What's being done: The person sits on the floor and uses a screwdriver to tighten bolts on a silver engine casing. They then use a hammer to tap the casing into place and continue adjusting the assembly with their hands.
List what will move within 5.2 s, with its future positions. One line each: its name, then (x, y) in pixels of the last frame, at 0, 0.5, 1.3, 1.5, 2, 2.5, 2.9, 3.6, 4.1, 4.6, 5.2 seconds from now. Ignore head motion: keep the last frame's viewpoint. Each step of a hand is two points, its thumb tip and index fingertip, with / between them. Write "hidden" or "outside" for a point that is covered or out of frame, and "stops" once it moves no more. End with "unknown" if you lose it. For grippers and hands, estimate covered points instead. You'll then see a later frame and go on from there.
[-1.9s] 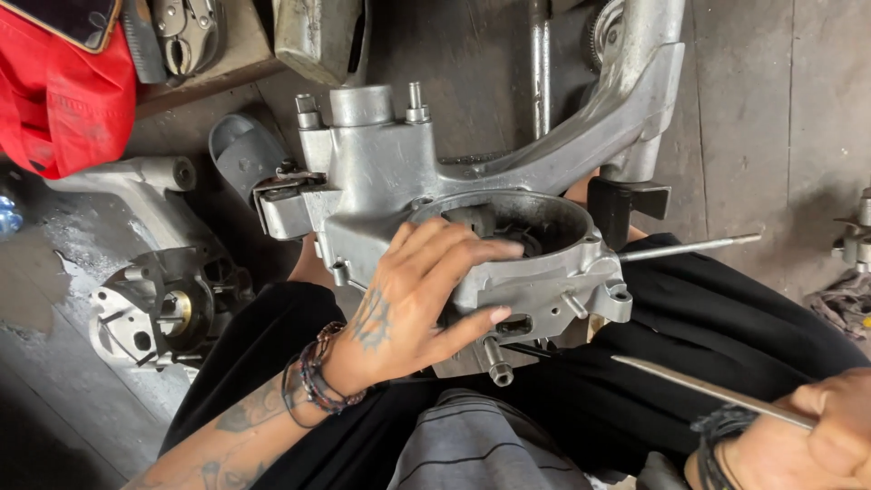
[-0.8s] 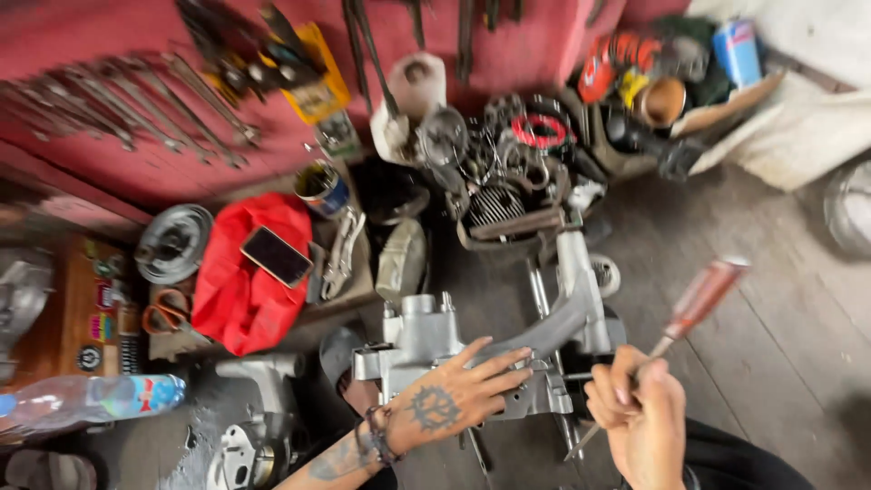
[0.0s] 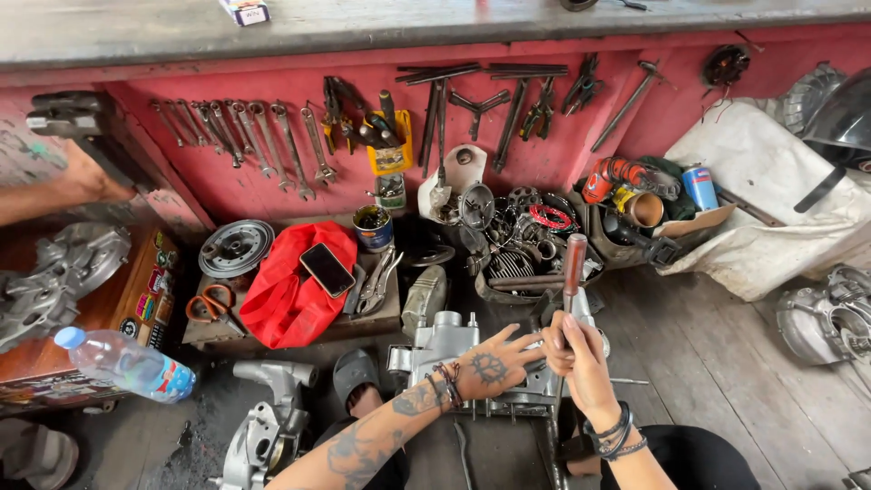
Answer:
long screwdriver with red handle: (568, 316) (596, 314) (639, 324) (603, 316) (582, 349) (585, 398) (582, 329) (636, 328) outside (578, 476) outside
left hand: (519, 379)/(509, 383) (507, 419)/(516, 378) (522, 392)/(517, 382) (532, 384)/(521, 379) (479, 326)/(470, 328) (493, 361)/(492, 349) (509, 330)/(504, 334) (529, 392)/(528, 364) (525, 389)/(521, 346) (515, 396)/(519, 334) (469, 356)/(481, 334)
right hand: (565, 319)/(561, 352) (568, 325)/(567, 353) (585, 318)/(581, 350) (560, 313)/(555, 328) (548, 328)/(549, 320) (535, 363)/(531, 355) (576, 322)/(603, 297) (581, 344)/(558, 334) outside/(566, 457) outside/(559, 467) outside

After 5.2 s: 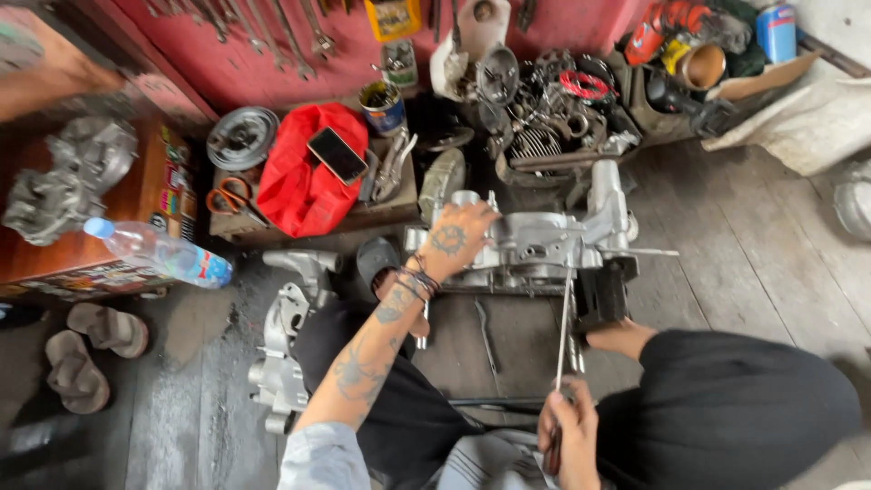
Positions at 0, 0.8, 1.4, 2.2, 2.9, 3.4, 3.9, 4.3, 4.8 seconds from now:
long screwdriver with red handle: (561, 370) (469, 348) hidden hidden (545, 304) stops
bent dark metal bar: (486, 336) (486, 336) (486, 336) (486, 336) hidden hidden hidden (570, 219) (628, 191)
left hand: (485, 239)/(497, 217) (492, 242)/(508, 211) (503, 252)/(511, 213) (504, 252)/(509, 210) (505, 247)/(506, 210) (501, 247)/(506, 212) (502, 244)/(508, 215) (504, 250)/(508, 215) (503, 253)/(508, 216)
right hand: (553, 392)/(551, 391) (477, 329)/(478, 331) (544, 300)/(548, 303) (493, 323)/(506, 320) (481, 334)/(488, 335) (477, 337)/(482, 332) (561, 311)/(567, 310) (559, 231)/(564, 225) (570, 223)/(579, 218)

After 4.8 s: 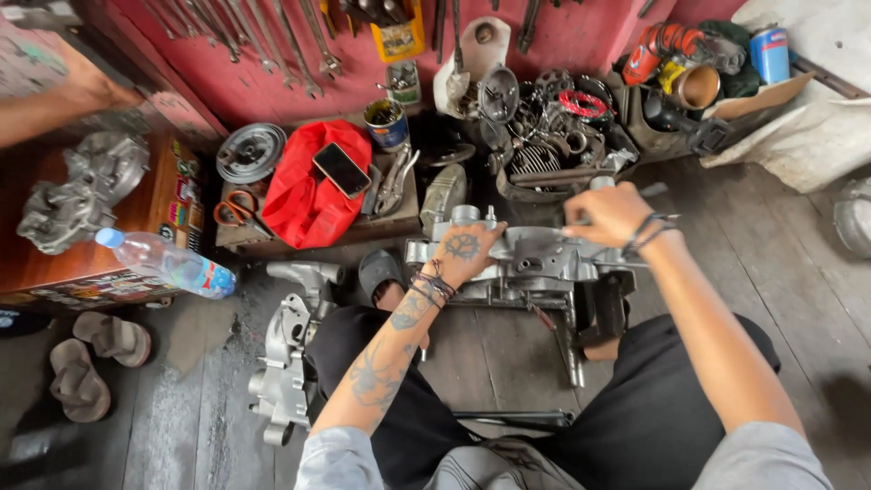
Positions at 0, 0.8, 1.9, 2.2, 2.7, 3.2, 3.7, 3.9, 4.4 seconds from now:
bent dark metal bar: (615, 204) (609, 206) (608, 232) (556, 236) (542, 233) (591, 215) (545, 202) (496, 194) (578, 232)
left hand: (495, 264)/(500, 228) (516, 225)/(496, 232) (552, 242)/(536, 182) (518, 194)/(511, 195) (515, 224)/(514, 229) (502, 239)/(501, 234) (520, 212)/(510, 191) (516, 218)/(483, 182) (505, 271)/(500, 241)
right hand: (561, 235)/(570, 230) (625, 216)/(618, 207) (630, 226)/(624, 225) (563, 239)/(583, 239) (547, 239)/(568, 239) (615, 229)/(608, 210) (560, 226)/(548, 197) (519, 257)/(504, 202) (568, 239)/(567, 221)

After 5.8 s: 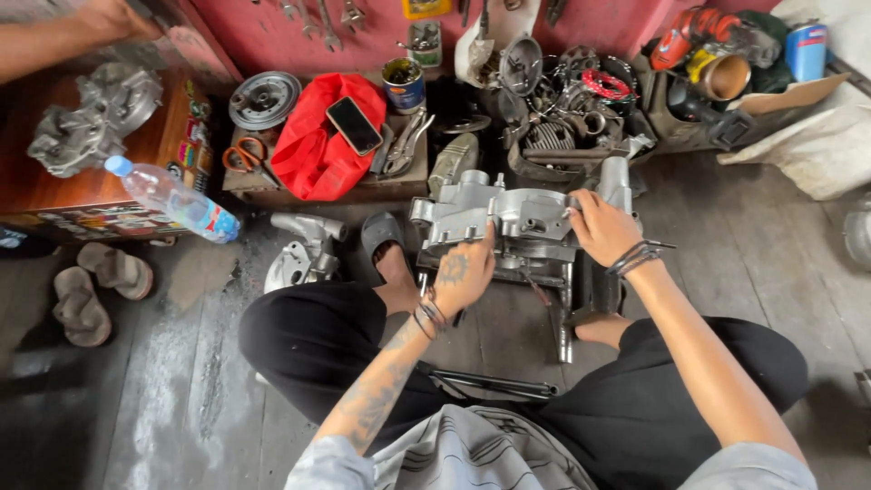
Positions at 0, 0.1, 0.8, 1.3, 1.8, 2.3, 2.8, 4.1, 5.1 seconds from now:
left hand: (492, 257)/(492, 228) (488, 253)/(489, 222) (482, 242)/(482, 224) (453, 249)/(454, 242) (453, 251)/(457, 238) (458, 251)/(463, 243) (441, 228)/(447, 218) (425, 229)/(430, 225) (454, 236)/(466, 223)

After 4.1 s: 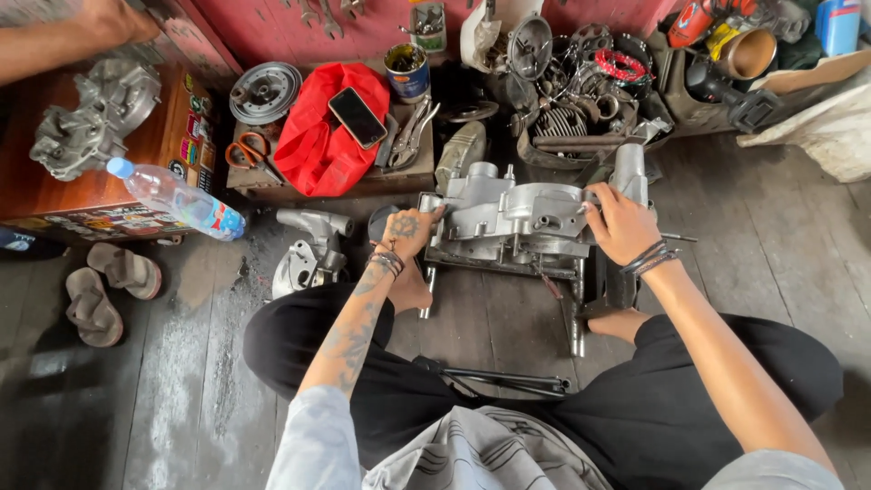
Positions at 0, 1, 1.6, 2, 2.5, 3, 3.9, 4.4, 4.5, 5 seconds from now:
left hand: (432, 225)/(438, 220) (463, 233)/(475, 219) (478, 246)/(477, 225) (490, 233)/(487, 226) (461, 238)/(461, 216) (510, 225)/(507, 199) (536, 221)/(534, 191) (511, 263)/(512, 244) (511, 259)/(517, 225) (550, 191)/(524, 147)
right hand: (586, 206)/(588, 193) (585, 204)/(585, 191) (582, 205)/(585, 191) (593, 213)/(600, 198) (576, 205)/(582, 193) (572, 205)/(581, 192) (582, 204)/(587, 189) (580, 207)/(586, 192) (583, 205)/(592, 186) (558, 225)/(572, 188)

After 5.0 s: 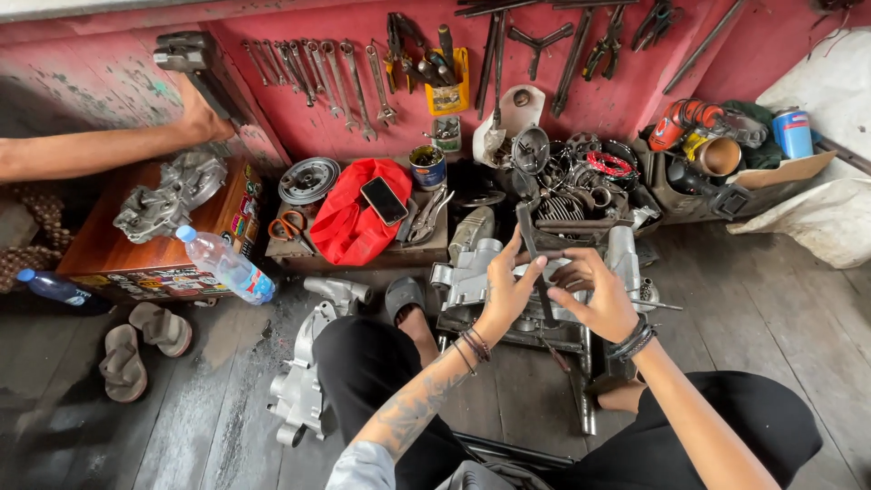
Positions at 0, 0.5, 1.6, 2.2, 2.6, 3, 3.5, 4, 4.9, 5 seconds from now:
bent dark metal bar: (533, 259) (562, 270) (562, 273) (560, 279) (554, 288) (559, 280) (555, 279) (550, 282) (550, 295) (549, 297)
left hand: (544, 258)/(522, 224) (546, 285)/(534, 256) (546, 310)/(547, 267) (529, 296)/(537, 269) (535, 292)/(532, 281) (540, 291)/(540, 278) (547, 290)/(545, 280) (545, 286)/(545, 280) (548, 295)/(546, 289) (548, 294)/(546, 289)
right hand: (552, 288)/(562, 257) (587, 288)/(578, 269) (591, 295)/(593, 290) (584, 295)/(580, 283) (583, 301)/(581, 289) (581, 296)/(580, 288) (573, 298)/(575, 289) (572, 296)/(569, 281) (560, 303)/(563, 295) (558, 306)/(560, 299)

